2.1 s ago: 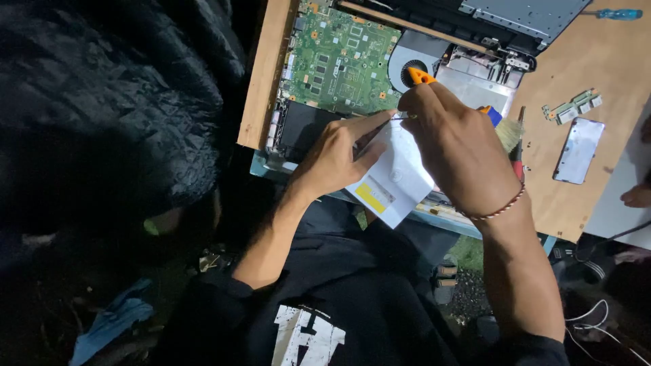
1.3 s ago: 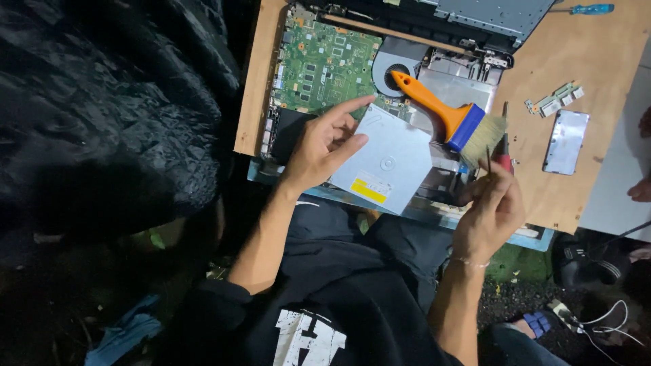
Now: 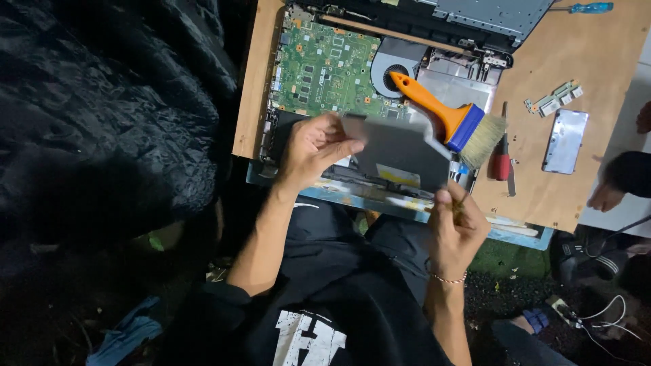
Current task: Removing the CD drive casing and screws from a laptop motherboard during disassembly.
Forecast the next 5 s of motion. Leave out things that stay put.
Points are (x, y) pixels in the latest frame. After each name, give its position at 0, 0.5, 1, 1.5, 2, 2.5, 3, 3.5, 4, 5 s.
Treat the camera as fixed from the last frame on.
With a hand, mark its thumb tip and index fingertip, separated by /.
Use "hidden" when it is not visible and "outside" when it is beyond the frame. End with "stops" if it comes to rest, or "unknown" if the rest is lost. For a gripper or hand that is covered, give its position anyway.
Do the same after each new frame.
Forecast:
silver optical drive: (399, 155) (390, 165) (400, 156) (386, 158) (389, 155) (387, 142) (385, 143) (388, 141) (384, 145) (385, 145)
small yellow screwdriver: (458, 207) (471, 211) (485, 187) (466, 169) (561, 186) (561, 161) (541, 164) (571, 158) (577, 190) (532, 186)
left hand: (361, 146)/(357, 136) (357, 148)/(362, 143) (353, 138)/(369, 108) (367, 162)/(369, 109) (369, 157)/(369, 99) (372, 145)/(362, 97) stops
right hand: (439, 194)/(435, 182) (443, 193)/(434, 179) (456, 178)/(464, 154) (444, 162)/(452, 136) (560, 168)/(555, 165) (546, 152)/(544, 150) (519, 158)/(524, 158) (551, 150)/(564, 155) (547, 175)/(565, 169) (518, 165)/(527, 162)

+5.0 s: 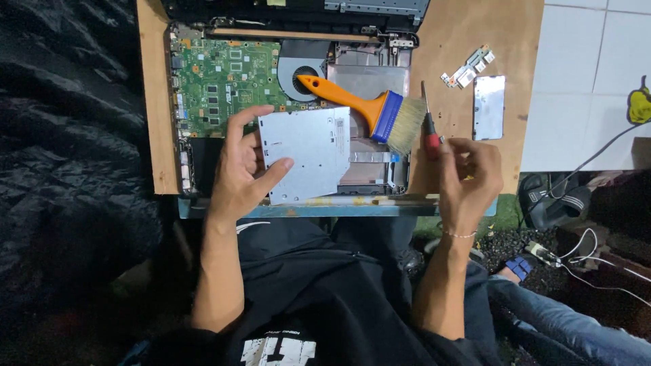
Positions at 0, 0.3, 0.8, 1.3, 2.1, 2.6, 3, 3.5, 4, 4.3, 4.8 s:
silver optical drive: (304, 155) (306, 154) (305, 154) (305, 149) (304, 150) (308, 151) (302, 153) (307, 158) (291, 168) stops
small yellow screwdriver: (463, 163) (456, 163) (459, 121) (416, 138) (339, 168) (377, 177) (372, 174) (360, 163) (311, 153) (320, 137) (317, 138)
left hand: (291, 162)/(269, 108) (293, 161)/(269, 107) (292, 162)/(269, 107) (284, 154)/(266, 109) (283, 156)/(268, 109) (284, 157)/(269, 110) (283, 157)/(268, 108) (284, 163)/(277, 118) (286, 171)/(286, 136) (283, 171)/(285, 138) (286, 164)/(286, 130)
right hand: (446, 143)/(453, 140) (438, 143)/(440, 142) (444, 120)/(447, 114) (451, 124)/(450, 125) (344, 171)/(340, 171) (370, 169)/(373, 171) (358, 164)/(357, 163) (342, 147)/(341, 145) (285, 133)/(278, 115) (284, 133)/(279, 106) (282, 133)/(279, 106)

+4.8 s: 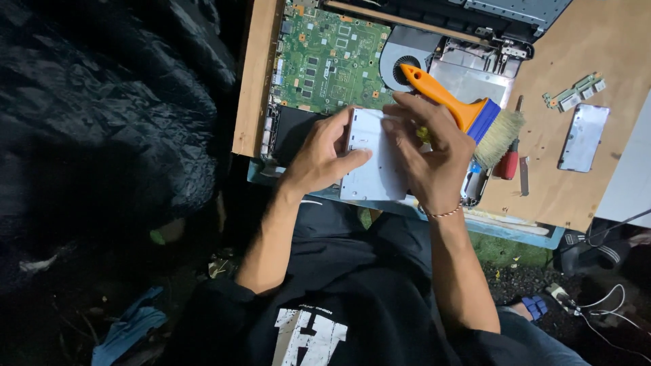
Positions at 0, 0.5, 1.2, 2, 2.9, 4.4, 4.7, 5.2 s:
silver optical drive: (376, 156) (384, 114) (382, 107) (377, 102) (379, 103) (376, 108) (372, 90) (368, 85)
small yellow screwdriver: (422, 133) (541, 146) (524, 170) (510, 192) (486, 178) hidden (515, 183) (512, 161)
left hand: (370, 153)/(377, 118) (366, 129)/(347, 84) (361, 123)/(340, 83) (350, 117)/(329, 74) (353, 118)/(334, 76) (351, 119)/(334, 75) (356, 118)/(323, 77) (353, 115)/(321, 81)
right hand: (384, 121)/(393, 94) (543, 151)/(549, 113) (558, 197)/(560, 186) (499, 186)/(488, 182) (478, 179)/(475, 172) (554, 182)/(523, 197) (497, 167)/(499, 162) (498, 141)/(504, 140)

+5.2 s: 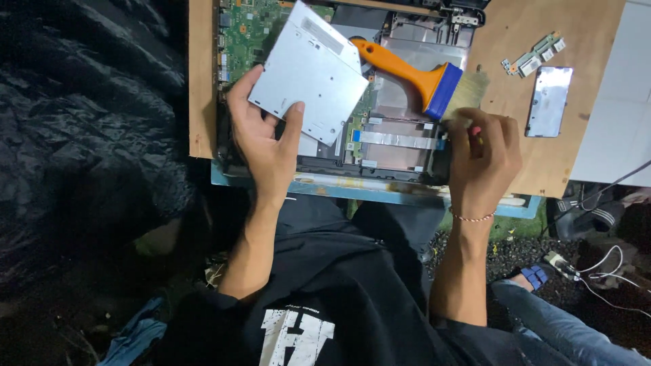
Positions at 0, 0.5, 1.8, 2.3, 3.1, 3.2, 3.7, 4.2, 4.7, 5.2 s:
small yellow screwdriver: (470, 136) (463, 119) (376, 118) (362, 118) (361, 121) (366, 120) (378, 121) (389, 134) (371, 150) (362, 160)
left hand: (297, 106)/(259, 75) (290, 98)/(274, 75) (326, 111)/(338, 109) (328, 110)/(337, 111) (330, 112)/(337, 113) (329, 112)/(337, 113) (329, 114)/(337, 111) (352, 132)/(352, 135) (353, 137)/(343, 150) (358, 151)/(344, 153)
right hand: (454, 117)/(460, 115) (477, 115)/(480, 103) (378, 121)/(383, 106) (381, 121)/(385, 124) (378, 122)/(365, 111) (365, 127)/(372, 110) (381, 117)/(388, 113) (389, 130)/(395, 125) (371, 152)/(373, 127) (347, 149)/(343, 141)

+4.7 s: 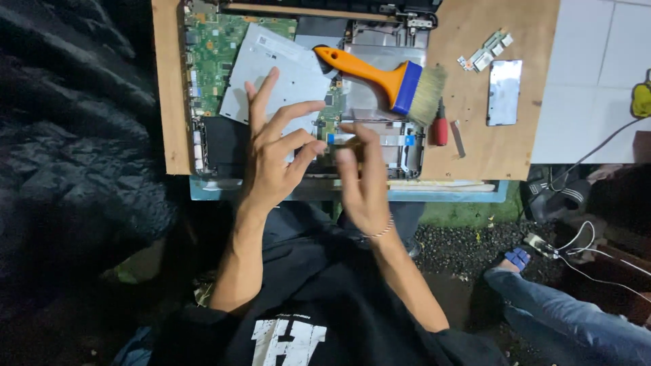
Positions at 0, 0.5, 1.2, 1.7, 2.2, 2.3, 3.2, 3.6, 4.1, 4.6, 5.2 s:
small yellow screwdriver: (344, 148) (336, 159) (481, 108) (385, 148) (371, 147) (371, 148) (375, 148) (374, 149) (378, 150) (379, 163) (441, 150)
ribbon cable with blue ends: (387, 140) (387, 140) (387, 140) (387, 140) (387, 140) (376, 146) (375, 142) (371, 141) (364, 140) (368, 148) (295, 87)
left hand: (325, 137)/(317, 151) (332, 150)/(319, 153) (321, 139)/(327, 142) (328, 142)/(333, 134) (331, 137)/(327, 141) (331, 138)/(328, 141) (333, 144)/(337, 122) (336, 146)/(335, 126) (326, 142)/(335, 125) (342, 150)/(342, 137) (262, 111)/(255, 93)
right hand: (344, 151)/(344, 126) (321, 150)/(317, 142) (471, 111)/(470, 105) (378, 150)/(385, 134) (368, 146)/(371, 134) (369, 145)/(373, 132) (371, 146)/(375, 134) (371, 145)/(375, 131) (375, 144)/(379, 133) (376, 148)/(377, 140) (436, 146)/(432, 140)

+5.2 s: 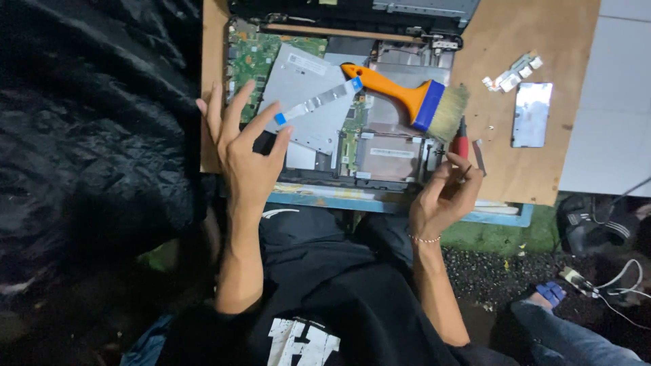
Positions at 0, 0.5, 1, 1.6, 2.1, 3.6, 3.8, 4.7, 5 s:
small yellow screwdriver: (457, 169) (435, 174) (436, 163) (435, 162) (464, 121) (439, 164) (443, 167) (545, 168) (551, 153)
orange-handled paintbrush: (410, 99) (410, 99) (410, 99) (410, 99) (410, 98) (416, 80) stops
U-shaped metal bracket: (420, 160) (420, 160) (420, 160) (420, 160) (420, 160) (422, 159) (424, 161) (524, 150) (543, 142)
left hand: (287, 122)/(282, 105) (351, 156)/(348, 157) (349, 156)/(349, 152) (365, 178)/(361, 174) (367, 176)/(362, 173) (368, 177)/(361, 173) (369, 178)/(361, 174) (363, 162)/(363, 139) (361, 160)/(363, 137)
right hand: (451, 165)/(448, 158) (418, 169)/(427, 173) (433, 167)/(437, 168) (428, 169)/(437, 166) (430, 133)/(461, 103) (433, 167)/(440, 170) (438, 170)/(440, 175) (528, 166)/(526, 159) (542, 149)/(529, 159)

